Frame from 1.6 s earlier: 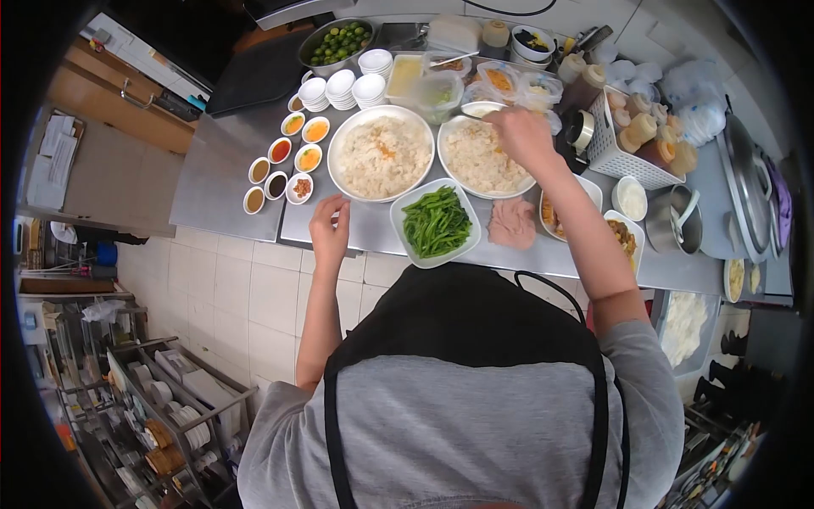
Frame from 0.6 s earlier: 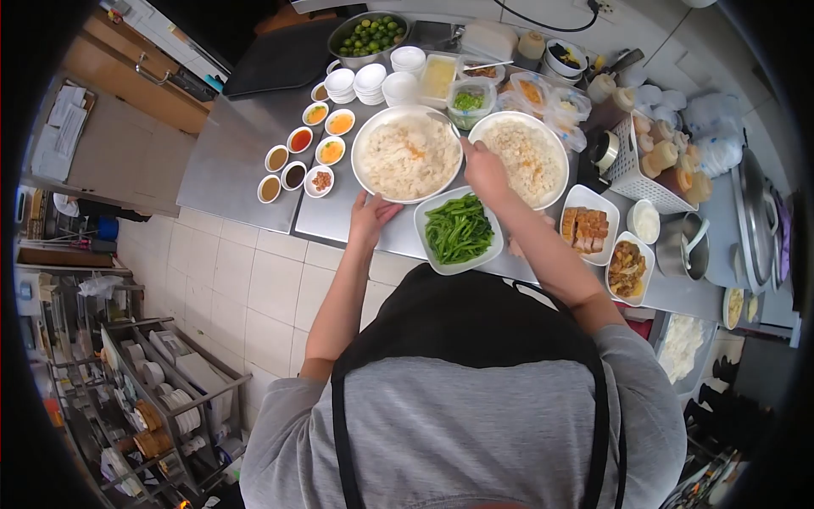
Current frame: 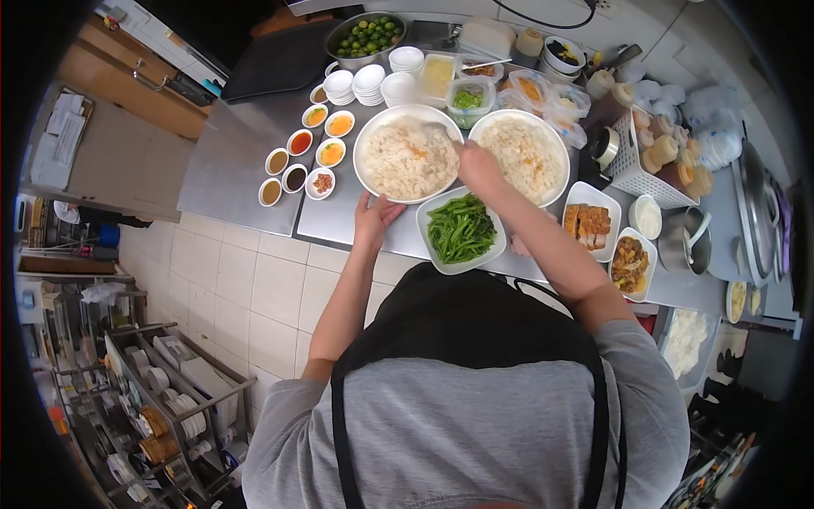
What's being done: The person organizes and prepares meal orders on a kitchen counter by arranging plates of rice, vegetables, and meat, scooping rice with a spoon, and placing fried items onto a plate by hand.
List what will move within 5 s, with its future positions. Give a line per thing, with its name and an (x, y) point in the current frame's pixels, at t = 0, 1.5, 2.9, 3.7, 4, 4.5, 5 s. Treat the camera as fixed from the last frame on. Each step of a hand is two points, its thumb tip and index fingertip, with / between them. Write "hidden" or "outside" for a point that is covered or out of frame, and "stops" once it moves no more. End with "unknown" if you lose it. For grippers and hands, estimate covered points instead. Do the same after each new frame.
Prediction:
metal spoon: (448, 136) (456, 166) (421, 190) (412, 180) (455, 173) (584, 174) (689, 349)
left hand: (382, 190)/(379, 186) (384, 190)/(379, 184) (368, 184)/(367, 182) (360, 179)/(371, 181) (362, 179)/(371, 179) (363, 179)/(355, 172) (642, 284)/(647, 273)
right hand: (464, 155)/(455, 140) (481, 153)/(479, 153) (449, 199)/(449, 196) (445, 192)/(439, 188) (474, 193)/(474, 192) (583, 226)/(591, 199) (682, 366)/(688, 355)

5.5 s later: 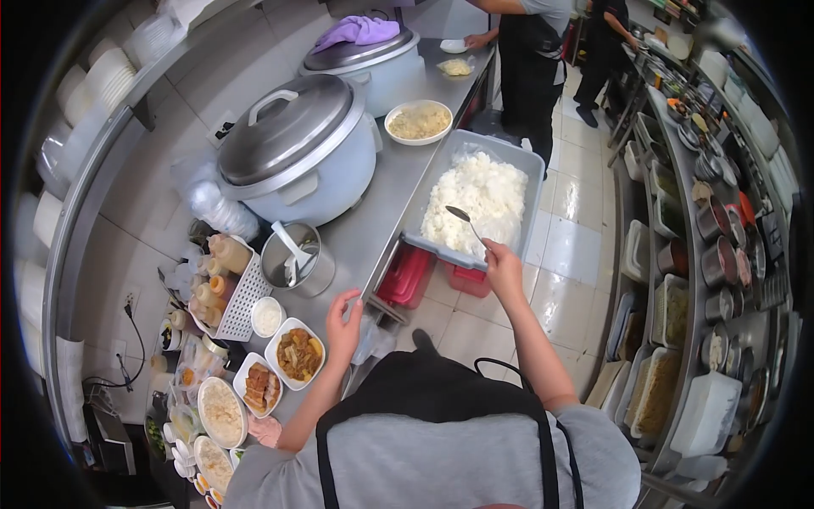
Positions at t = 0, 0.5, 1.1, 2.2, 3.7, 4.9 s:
metal spoon: (471, 225) (458, 133) (439, 121) (421, 121) (426, 115) (446, 103)
round white bowl of yellow fried rice: (418, 122) (418, 122) (418, 114) (415, 106) (414, 121) (417, 127)
left hand: (357, 300)/(357, 291) (391, 208)/(391, 207) (410, 134)/(403, 135) (400, 145)/(391, 147) (405, 152)/(401, 153) (421, 151)/(415, 151)
right hand: (489, 249)/(484, 237) (475, 146)/(467, 138) (442, 127)/(441, 128) (433, 127)/(427, 125) (431, 117)/(428, 118) (455, 117)/(450, 110)

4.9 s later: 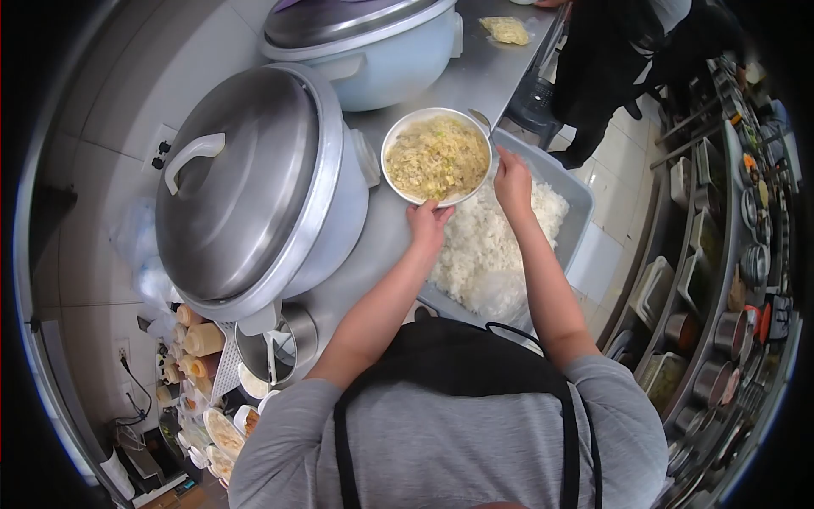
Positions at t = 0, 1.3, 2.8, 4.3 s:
metal spoon: (490, 131) (453, 147) (492, 153) (477, 160)
left hand: (437, 195)/(429, 187) (402, 259)/(405, 253) (347, 338)/(353, 331) (339, 354)/(345, 347)
right hand: (499, 162)/(494, 146) (469, 193)/(463, 170) (518, 144)/(515, 141) (505, 156)/(500, 153)

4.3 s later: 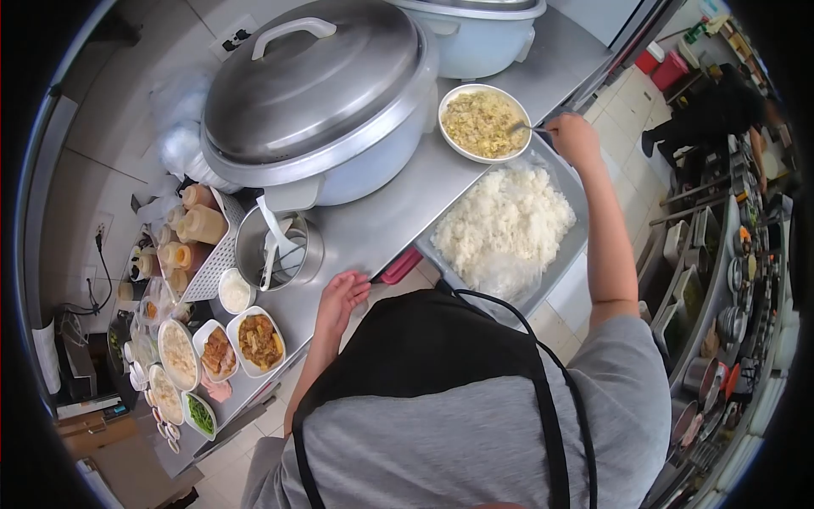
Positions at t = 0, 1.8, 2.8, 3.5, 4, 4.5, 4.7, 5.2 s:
metal spoon: (532, 129) (235, 300) hidden hidden hidden hidden hidden hidden
round white bowl of yellow fried rice: (485, 123) (485, 123) (485, 123) (497, 183) (504, 173) (501, 136) (487, 120) (481, 115)
pink cloth: (218, 388) (206, 390) (580, 169) (531, 121) (576, 142) (543, 213) (564, 194) (542, 119)
left hand: (349, 272)/(355, 269) (213, 389)/(209, 387) (466, 168)/(460, 163) (457, 199)/(453, 181) (460, 193)/(459, 174) (475, 154)/(475, 147) (470, 143)/(468, 137) (434, 175)/(432, 169)
right hand: (555, 131)/(550, 129) (247, 301)/(233, 295) (585, 173)/(585, 176) (526, 117)/(523, 117) (567, 136)/(560, 130) (524, 205)/(518, 198) (545, 197)/(538, 187) (531, 122)/(537, 115)

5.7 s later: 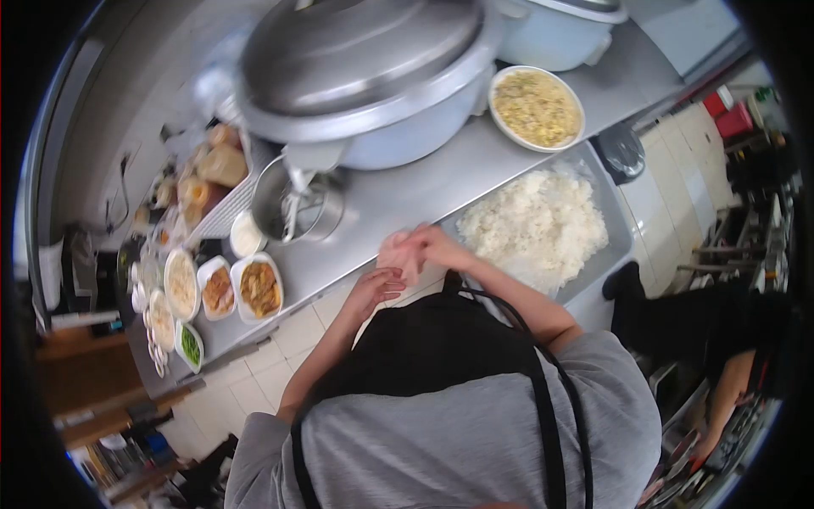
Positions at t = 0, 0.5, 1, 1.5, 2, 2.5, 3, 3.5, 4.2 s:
pink cloth: (401, 255) (358, 227) (320, 322) (295, 296) (283, 297) (212, 349) (291, 297) (431, 195) (316, 335)
square white dish of curry: (258, 288) (258, 288) (258, 288) (258, 290) (266, 367) (262, 405) (261, 341) (260, 306) (256, 299)
left hand: (388, 270)/(397, 267) (313, 371)/(320, 363) (282, 374)/(287, 366) (246, 314)/(248, 304) (266, 395)/(265, 381) (274, 431)/(269, 420) (255, 367)/(255, 353) (255, 331)/(255, 319) (248, 321)/(249, 309)
right hand: (420, 239)/(411, 227) (369, 240)/(353, 219) (318, 311)/(307, 304) (315, 298)/(292, 291) (294, 305)/(274, 295) (217, 351)/(205, 351) (305, 302)/(280, 297) (422, 201)/(425, 182) (315, 320)/(304, 315)

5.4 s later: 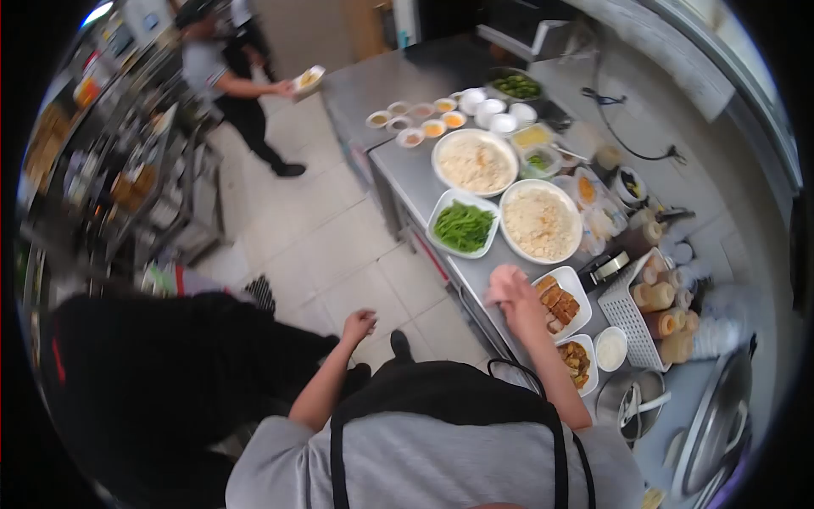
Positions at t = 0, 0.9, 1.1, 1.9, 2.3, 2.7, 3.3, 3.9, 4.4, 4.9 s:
pink cloth: (506, 285) (503, 265) (503, 262) (488, 267) (513, 266) (460, 283) (521, 216) (503, 277) (504, 265) (506, 261)
square white dish of fried rolls: (307, 81) (307, 81) (307, 81) (335, 54) (332, 56) (354, 29) (453, 173) (424, 142) (352, 48) (354, 63)
left hand: (375, 315)/(375, 310) (366, 235)/(368, 235) (342, 183)/(346, 185) (337, 84)/(343, 84) (336, 89)/(341, 90) (355, 74)/(365, 71) (454, 177)/(479, 189) (419, 166)/(444, 168) (365, 163)/(381, 156) (381, 147)/(391, 149)
right hand: (508, 301)/(505, 284) (495, 269)/(506, 264) (494, 266)/(502, 261) (476, 276)/(483, 271) (500, 272)/(506, 269) (471, 293)/(478, 286) (513, 234)/(525, 214) (502, 272)/(510, 268) (496, 272)/(506, 262) (496, 269)/(508, 259)

